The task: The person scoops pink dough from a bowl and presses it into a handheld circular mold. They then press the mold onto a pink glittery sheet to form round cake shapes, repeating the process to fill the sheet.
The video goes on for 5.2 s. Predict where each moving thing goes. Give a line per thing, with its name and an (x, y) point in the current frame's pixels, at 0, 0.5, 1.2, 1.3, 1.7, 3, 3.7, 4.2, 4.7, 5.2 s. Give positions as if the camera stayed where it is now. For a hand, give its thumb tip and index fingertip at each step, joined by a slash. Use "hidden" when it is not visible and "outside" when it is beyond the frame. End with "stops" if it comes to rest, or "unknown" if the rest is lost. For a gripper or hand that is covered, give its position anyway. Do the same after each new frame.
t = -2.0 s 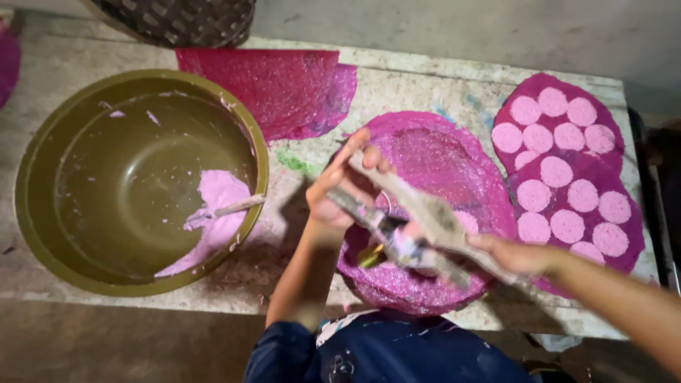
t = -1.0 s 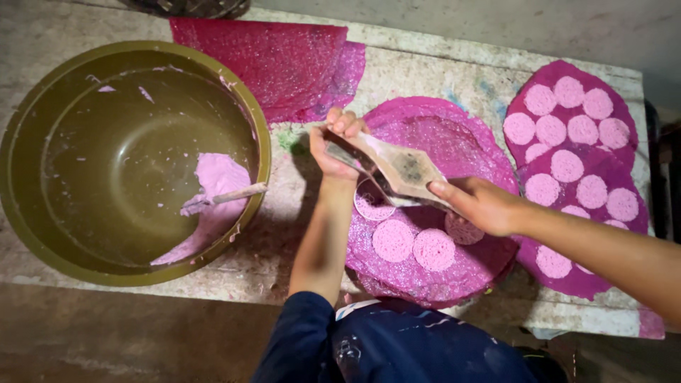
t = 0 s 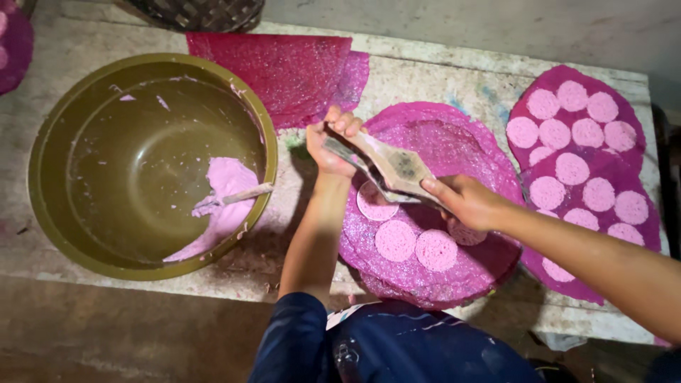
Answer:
wooden dough press with brass barrel: (396, 170) (462, 161) (492, 161) (462, 164) (404, 147) (405, 136) (478, 133) (599, 211) (459, 304) outside
white ring mold: (378, 200) (380, 204) (396, 165) (395, 168) (395, 168) (395, 168) (398, 171) (428, 207) (420, 224) (420, 224)
left hand: (317, 120)/(327, 122) (378, 221)/(380, 158) (413, 174)/(399, 123) (387, 126)/(414, 105) (309, 94)/(338, 107) (327, 83)/(345, 100) (405, 186)/(382, 134) (437, 235)/(431, 181) (469, 333)/(471, 298) outside
right hand: (424, 184)/(428, 204) (507, 206)/(468, 208) (521, 201)/(486, 212) (488, 194)/(476, 219) (435, 155)/(443, 182) (435, 143)/(439, 156) (513, 177)/(482, 175) (610, 275)/(560, 251) (497, 338)/(495, 299) outside

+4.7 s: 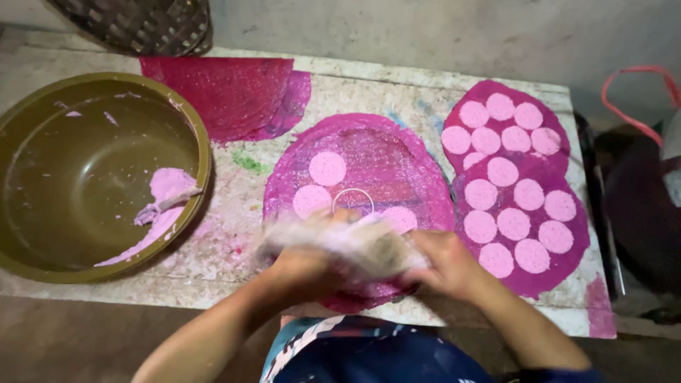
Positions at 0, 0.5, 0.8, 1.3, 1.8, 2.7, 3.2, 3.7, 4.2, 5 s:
wooden dough press with brass barrel: (367, 250) outside (119, 351) outside outside outside (43, 257) (6, 263) outside outside
wooden spatula: (173, 201) (173, 201) (173, 201) (173, 201) (159, 191) (136, 207) (134, 230) (128, 237) (121, 213) (129, 220)
left hand: (369, 268)/(373, 241) (262, 378)/(282, 361) (111, 360)/(135, 346) (12, 274)/(8, 263) outside outside (65, 261)/(69, 241) (43, 261)/(11, 237) (10, 245)/(4, 236) (18, 224)/outside
right hand: (403, 279)/(405, 249) outside/(326, 367) (208, 372)/(230, 329) (113, 216)/(94, 184) (134, 200)/(143, 198) (42, 220)/(60, 222) (84, 238)/(77, 236) (80, 244)/(74, 238) (86, 230)/(57, 217) (98, 244)/(72, 227)

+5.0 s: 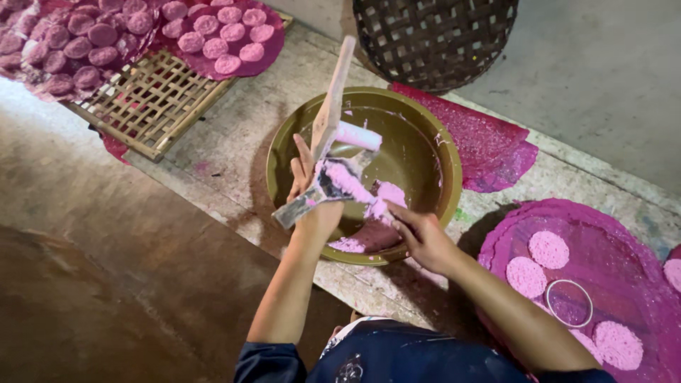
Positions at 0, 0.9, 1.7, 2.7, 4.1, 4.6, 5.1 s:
wooden dough press with brass barrel: (330, 168) (298, 180) (298, 179) (456, 218) (657, 312) (616, 280) (622, 272)
wooden spatula: (375, 204) (464, 216) (462, 218) hidden (445, 198) stops
left hand: (341, 177)/(326, 153) (317, 179)/(304, 168) (318, 183)/(308, 172) (432, 266)/(445, 259) (594, 207)/(622, 216) (551, 196)/(557, 206) (563, 192)/(568, 201)
right hand: (393, 225)/(382, 201) (392, 213)/(383, 206) (383, 211)/(383, 203) (615, 227)/(592, 155) outside/(651, 363) (658, 306)/(634, 343) (658, 300)/(647, 324)

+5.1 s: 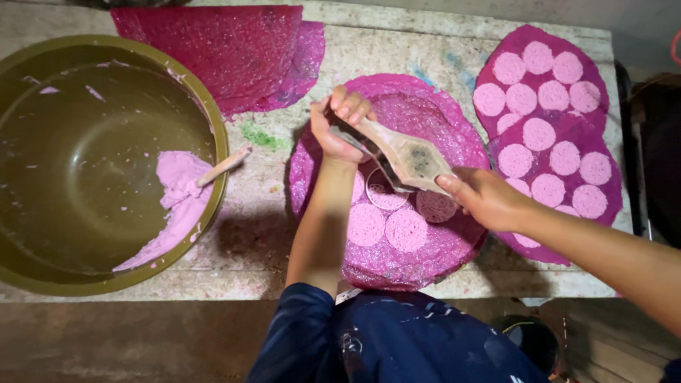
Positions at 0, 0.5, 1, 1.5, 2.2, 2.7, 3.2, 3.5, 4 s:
wooden dough press with brass barrel: (410, 163) (415, 167) (410, 157) (528, 163) (566, 193) (466, 153) (457, 150) (446, 138) (461, 137)
white ring mold: (387, 188) (387, 188) (387, 188) (405, 190) (434, 163) (440, 169) stops
left hand: (325, 100)/(335, 109) (329, 109)/(340, 116) (326, 97)/(340, 102) (406, 218)/(409, 155) (441, 160)/(440, 116) (394, 78)/(407, 92) (388, 92)/(393, 106) (383, 73)/(389, 89) (395, 73)/(400, 88)
right hand: (443, 178)/(450, 197) (448, 178)/(451, 204) (443, 171)/(443, 184) (568, 223)/(510, 204) (590, 249)/(538, 236) (504, 160)/(504, 203) (492, 159)/(502, 185) (482, 152)/(485, 164) (496, 150)/(500, 171)

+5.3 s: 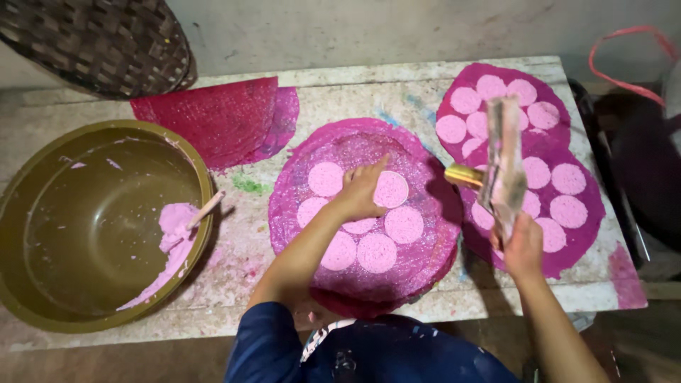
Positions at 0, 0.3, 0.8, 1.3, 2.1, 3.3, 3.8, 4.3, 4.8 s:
wooden dough press with brass barrel: (498, 176) (532, 210) (470, 204) outside outside outside (4, 363) outside outside
white ring mold: (388, 189) (371, 155) (362, 168) stops
wooden spatula: (203, 212) (203, 212) (203, 212) (203, 212) (209, 236) (195, 293) (148, 276) (136, 297) (132, 280)
left hand: (389, 216)/(387, 152) (375, 181)/(367, 131) (385, 234)/(387, 183) outside (40, 366)/(28, 354) outside (37, 352)/(14, 328) (18, 371)/outside (17, 365)/(5, 344)
right hand: (524, 213)/(495, 229) (558, 255)/(519, 258) (491, 252)/(480, 244) outside (128, 263)/(118, 233) (110, 339)/(109, 329) (52, 336)/(54, 330) (14, 366)/(16, 355) outside

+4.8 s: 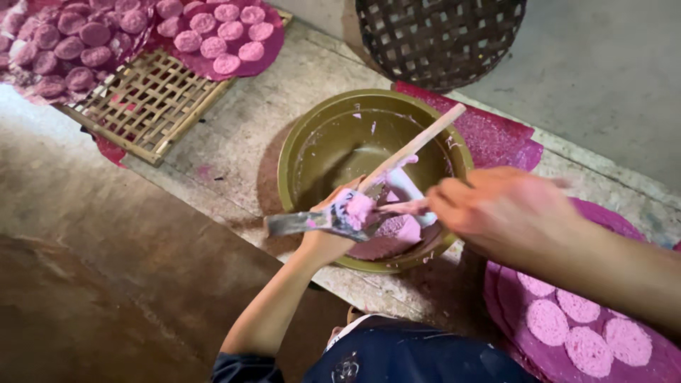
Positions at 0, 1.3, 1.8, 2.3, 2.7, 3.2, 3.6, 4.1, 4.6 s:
wooden dough press with brass barrel: (356, 205) (330, 166) (353, 169) (339, 175) (349, 179) (312, 153) (454, 243) (593, 379) outside
wooden spatula: (415, 206) (391, 199) (415, 186) (469, 156) (447, 146) (399, 187) (417, 200) (440, 216) (440, 216)
left hand: (371, 216)/(370, 197) (347, 187)/(331, 154) (347, 162)/(333, 126) (345, 204)/(344, 174) (353, 214)/(360, 189) (337, 185)/(334, 175) (431, 282)/(447, 258) outside/(591, 366) (667, 347)/outside
right hand: (459, 213)/(442, 195) (412, 223)/(402, 200) (438, 205)/(413, 185) (488, 167)/(470, 145) (467, 155)/(457, 133) (420, 205)/(410, 188) (528, 215)/(517, 152) outside outside

